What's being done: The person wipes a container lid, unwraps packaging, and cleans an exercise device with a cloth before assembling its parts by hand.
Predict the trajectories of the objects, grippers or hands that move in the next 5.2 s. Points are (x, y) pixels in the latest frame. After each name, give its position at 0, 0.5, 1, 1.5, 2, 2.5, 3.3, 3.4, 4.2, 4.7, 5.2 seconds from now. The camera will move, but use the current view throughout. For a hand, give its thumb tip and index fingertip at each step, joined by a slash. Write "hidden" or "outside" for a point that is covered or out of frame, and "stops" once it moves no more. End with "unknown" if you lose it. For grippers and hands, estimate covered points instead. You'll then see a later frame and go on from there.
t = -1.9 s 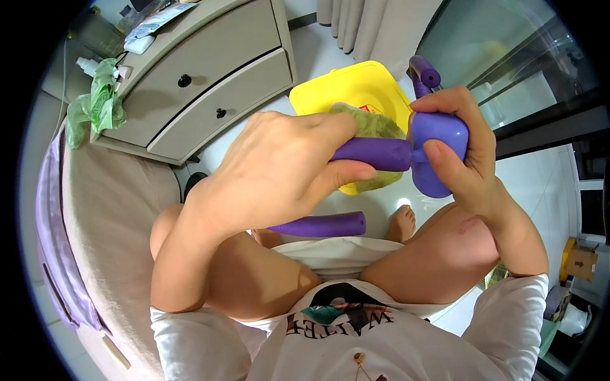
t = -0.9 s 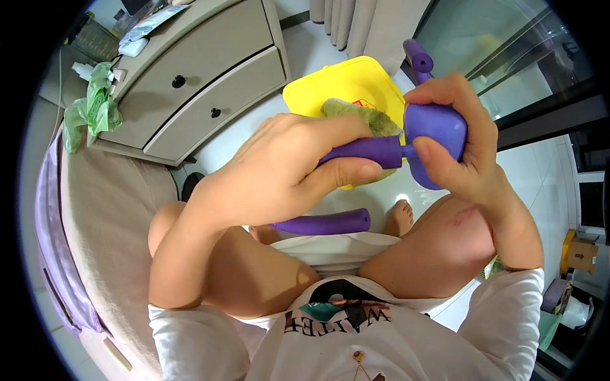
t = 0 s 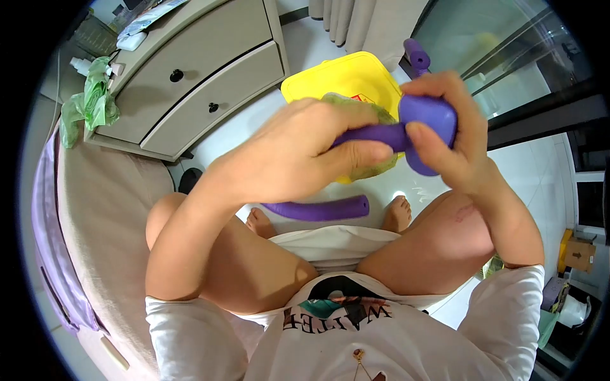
purple thigh exerciser: (426, 122) (441, 103) (444, 125) (469, 92) (471, 110) (486, 136) (431, 120) (431, 119) (356, 77) (354, 119) (369, 138)
left hand: (376, 160)/(373, 131) (305, 91)/(294, 85) (335, 138)/(313, 164) (224, 15)/(247, 19) (223, 28)/(266, 70) (264, 61)/(278, 139) (373, 124)/(354, 117) (381, 125)/(365, 116) (332, 74)/(323, 92) (360, 187)/(356, 69) (350, 201)/(381, 79)

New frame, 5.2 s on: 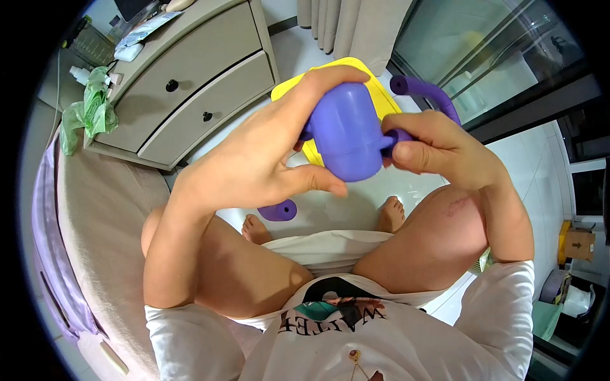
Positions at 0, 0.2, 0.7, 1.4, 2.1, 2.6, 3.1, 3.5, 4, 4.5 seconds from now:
purple thigh exerciser: (346, 131) (333, 103) (322, 88) (302, 71) (296, 95) (305, 107) (311, 64) (360, 70) (439, 80) (430, 122)
left hand: (333, 191)/(354, 77) (345, 167)/(347, 62) (358, 124)/(322, 63) (354, 120)/(276, 14) (341, 142)/(292, 48) (328, 156)/(306, 51) (373, 109)/(264, 13) (380, 131)/(301, 57) (368, 152)/(404, 101) (322, 101)/(326, 57)
right hand: (394, 158)/(381, 159) (377, 137)/(374, 113) (384, 122)/(393, 80) (487, 34)/(492, 12) (420, 126)/(444, 101) (429, 143)/(429, 151) (505, 44)/(458, 11) (340, 108)/(360, 39) (461, 123)/(418, 24) (446, 174)/(399, 79)

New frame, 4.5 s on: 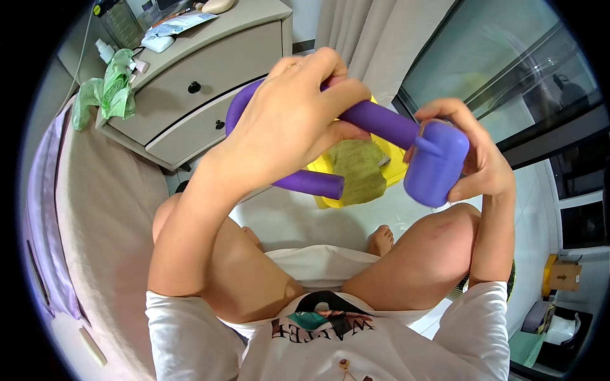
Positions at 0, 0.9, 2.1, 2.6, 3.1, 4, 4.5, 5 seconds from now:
purple thigh exerciser: (436, 163) (432, 166) (418, 170) (468, 127) (465, 161) (398, 167) (407, 153) (391, 158)
left hand: (350, 134)/(361, 98) (360, 175)/(344, 169) (364, 176)/(350, 175) (288, 35)/(309, 43) (309, 92)/(319, 115) (363, 189)/(351, 176) (358, 160)/(364, 132) (382, 193)/(391, 121)
right hand: (443, 206)/(415, 124) (423, 183)/(418, 134) (408, 185)/(408, 136) (467, 132)/(464, 86) (461, 173)/(455, 120) (394, 188)/(387, 139) (392, 173)/(397, 118) (401, 178)/(394, 96)

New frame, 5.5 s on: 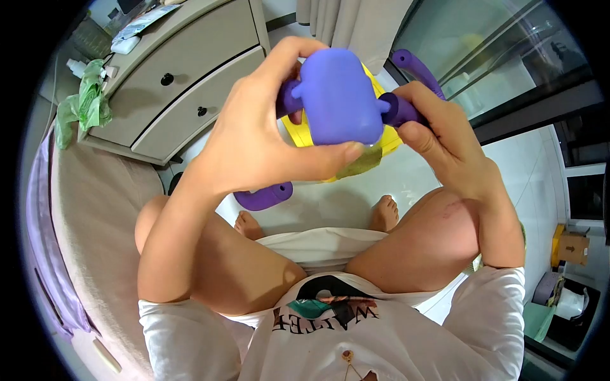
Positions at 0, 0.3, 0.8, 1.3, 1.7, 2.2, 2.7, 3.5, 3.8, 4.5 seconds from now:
purple thigh exerciser: (340, 98) (344, 116) (343, 97) (344, 87) (348, 89) (381, 109) (400, 132) (410, 102) (461, 57) (477, 97)
left hand: (336, 153)/(336, 58) (341, 175)/(342, 75) (349, 148)/(338, 61) (361, 120)/(340, 69) (371, 134)/(345, 72) (357, 148)/(343, 42) (342, 124)/(324, 158) (358, 101)/(340, 96) (275, 17)/(268, 33) (263, 24)/(272, 75)
right hand: (396, 130)/(384, 107) (389, 143)/(388, 129) (388, 125)/(375, 113) (392, 98)/(397, 71) (399, 99)/(392, 84) (372, 145)/(370, 73) (401, 162)/(391, 77) (406, 125)/(388, 53) (471, 61)/(464, 20) (491, 120)/(468, 45)

